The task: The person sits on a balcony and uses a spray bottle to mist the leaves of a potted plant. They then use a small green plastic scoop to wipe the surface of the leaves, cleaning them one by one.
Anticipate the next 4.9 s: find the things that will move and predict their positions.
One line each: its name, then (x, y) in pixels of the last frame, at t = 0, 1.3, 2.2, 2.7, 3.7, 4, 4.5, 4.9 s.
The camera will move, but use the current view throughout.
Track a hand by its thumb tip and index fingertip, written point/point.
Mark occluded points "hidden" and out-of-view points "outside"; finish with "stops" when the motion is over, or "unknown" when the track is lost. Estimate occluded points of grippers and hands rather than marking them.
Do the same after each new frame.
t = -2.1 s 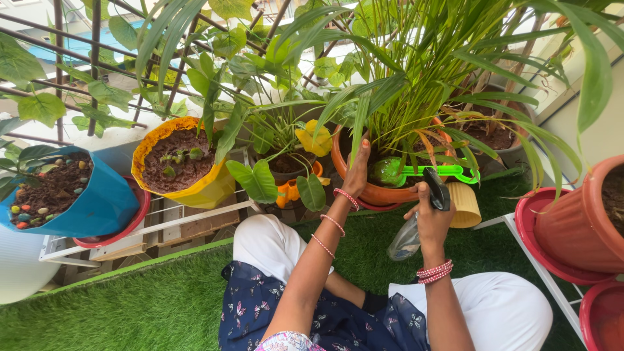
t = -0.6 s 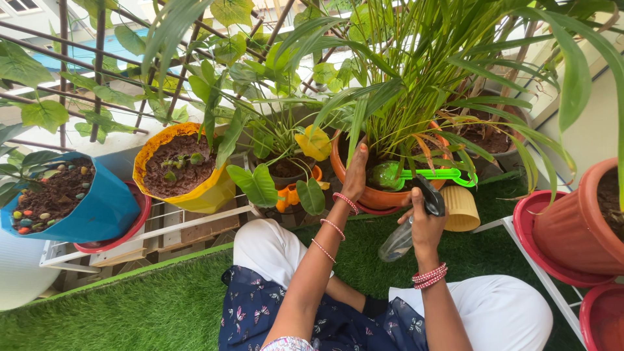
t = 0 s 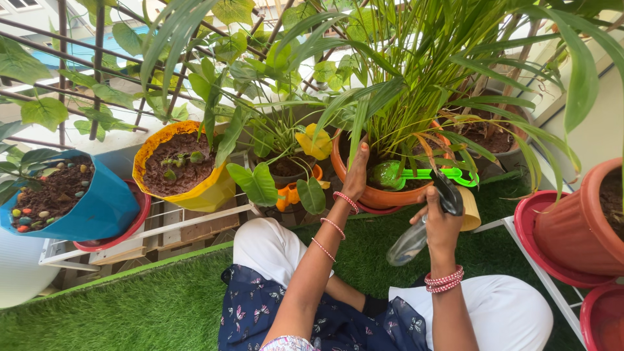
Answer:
clear spray bottle with black trigger: (423, 226) (401, 232) (403, 235) stops
left hand: (364, 146)/(364, 135) (366, 147)/(364, 135) (367, 146)/(364, 132) (365, 141)/(361, 131) (362, 164)/(369, 144) (360, 152)/(367, 130) (358, 153)/(363, 138) (388, 159)/(386, 146)
right hand: (430, 188)/(425, 191) (399, 209)/(399, 206) (396, 218)/(413, 207) (394, 220)/(407, 213) (424, 242)/(462, 216) (448, 242)/(476, 214) (449, 213)/(456, 206) (472, 177)/(467, 181)

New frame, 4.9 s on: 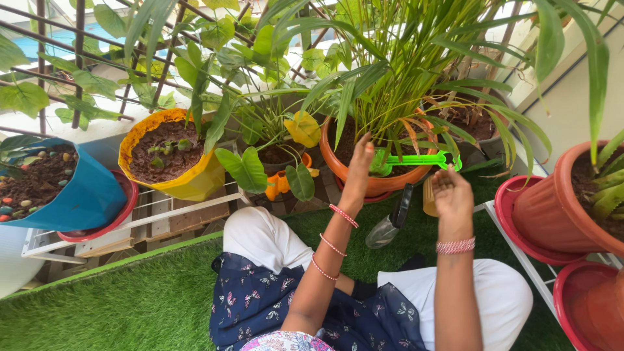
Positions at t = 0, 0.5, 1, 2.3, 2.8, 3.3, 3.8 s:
green plastic scoop: (412, 160) (413, 162) (402, 169) (450, 165) (470, 167) (506, 165) (473, 144)
left hand: (368, 146)/(367, 135) (360, 153)/(369, 141) (310, 170)/(337, 150) (373, 186)/(373, 170) (365, 183)/(365, 171) (366, 184)/(366, 172) (373, 190)/(374, 178)
right hand: (452, 165)/(448, 169) (448, 171)/(456, 158) (407, 176)/(410, 162) (449, 166)/(462, 158) (479, 166)/(482, 161) (519, 167)/(520, 167) (469, 158)/(482, 151)

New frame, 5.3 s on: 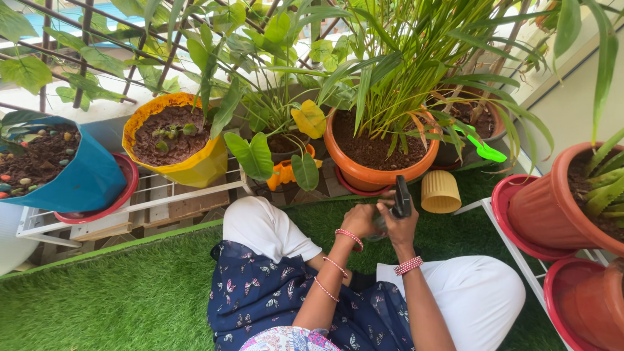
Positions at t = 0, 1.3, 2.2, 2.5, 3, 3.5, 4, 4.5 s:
clear spray bottle with black trigger: (389, 212) (398, 224) (401, 222) (409, 219) (427, 199) (419, 195) (409, 202) (409, 200)
left hand: (382, 235)/(377, 217) (387, 248)/(387, 211) (397, 254)/(388, 236) (403, 250)/(393, 233) (437, 218)/(420, 189) (423, 217)/(412, 200) (414, 226)/(400, 199) (413, 224)/(402, 201)
right hand: (377, 204)/(389, 191) (400, 197)/(404, 191) (402, 196)/(401, 198) (413, 195)/(413, 192) (418, 155)/(416, 161) (423, 161)/(419, 161) (411, 171)/(403, 164) (412, 172)/(405, 165)

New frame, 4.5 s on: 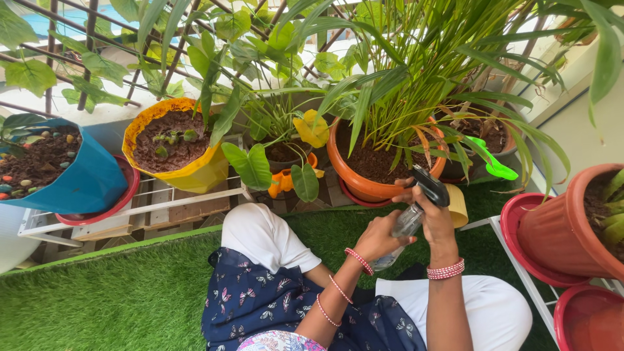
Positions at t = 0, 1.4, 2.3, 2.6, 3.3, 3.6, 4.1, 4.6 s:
clear spray bottle with black trigger: (409, 218) (416, 219) (425, 219) (413, 221) (401, 220) (405, 218) (423, 211) (408, 219)
left hand: (413, 242)/(403, 215) (415, 242)/(409, 215) (427, 239)/(420, 215) (415, 240)/(408, 217) (402, 242)/(395, 213) (405, 238)/(399, 213) (420, 231)/(415, 207) (411, 239)/(403, 215)
right hand: (414, 188)/(408, 180) (433, 181)/(424, 186) (453, 178)/(438, 185) (431, 180)/(419, 184) (416, 181)/(406, 188) (426, 180)/(415, 188) (447, 174)/(435, 184) (422, 178)/(413, 189)

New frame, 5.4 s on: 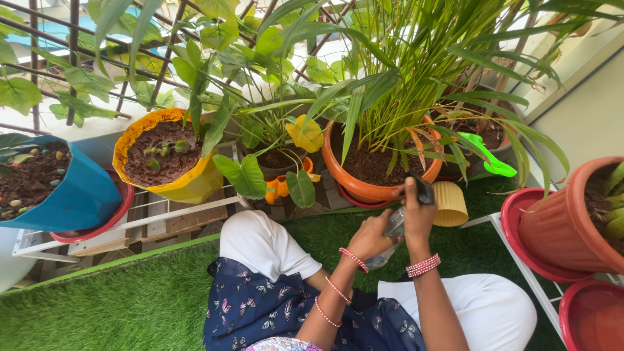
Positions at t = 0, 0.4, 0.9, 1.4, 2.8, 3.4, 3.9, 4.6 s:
clear spray bottle with black trigger: (397, 220) (428, 214) (427, 213) (396, 217) (331, 196) (330, 191) (343, 197) (419, 188)
left hand: (400, 240)/(392, 211) (428, 233)/(421, 208) (424, 232)/(419, 211) (395, 239)/(390, 213) (337, 208)/(331, 194) (336, 200)/(332, 182) (345, 213)/(343, 191) (410, 215)/(413, 183)
right hand: (409, 181)/(404, 184) (451, 172)/(440, 177) (448, 175)/(439, 178) (411, 184)/(405, 188) (320, 158)/(344, 171) (316, 147)/(341, 161) (334, 156)/(362, 166) (433, 135)/(435, 138)

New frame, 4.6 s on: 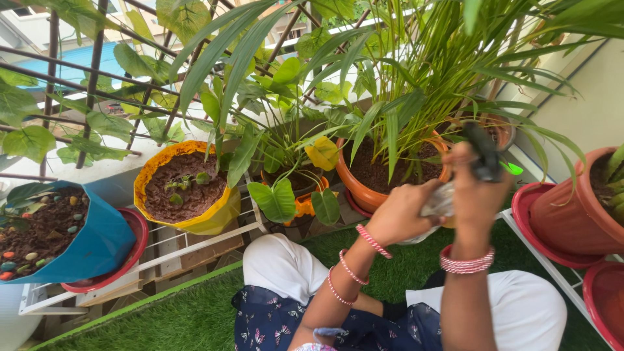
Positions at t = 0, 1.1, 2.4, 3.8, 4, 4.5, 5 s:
clear spray bottle with black trigger: (449, 195) (430, 232) (428, 235) (429, 232) (430, 233) (408, 234) (362, 231)
left hand: (442, 222)/(439, 191) (432, 252)/(423, 230) (429, 255)/(421, 224) (430, 246)/(422, 221) (431, 249)/(425, 225) (410, 257)/(404, 228) (367, 248)/(359, 224)
right hand: (458, 144)/(457, 147) (443, 187)/(436, 196) (440, 190)/(436, 194) (452, 182)/(440, 188) (450, 184)/(439, 197) (407, 216)/(409, 204) (355, 228)/(358, 205)

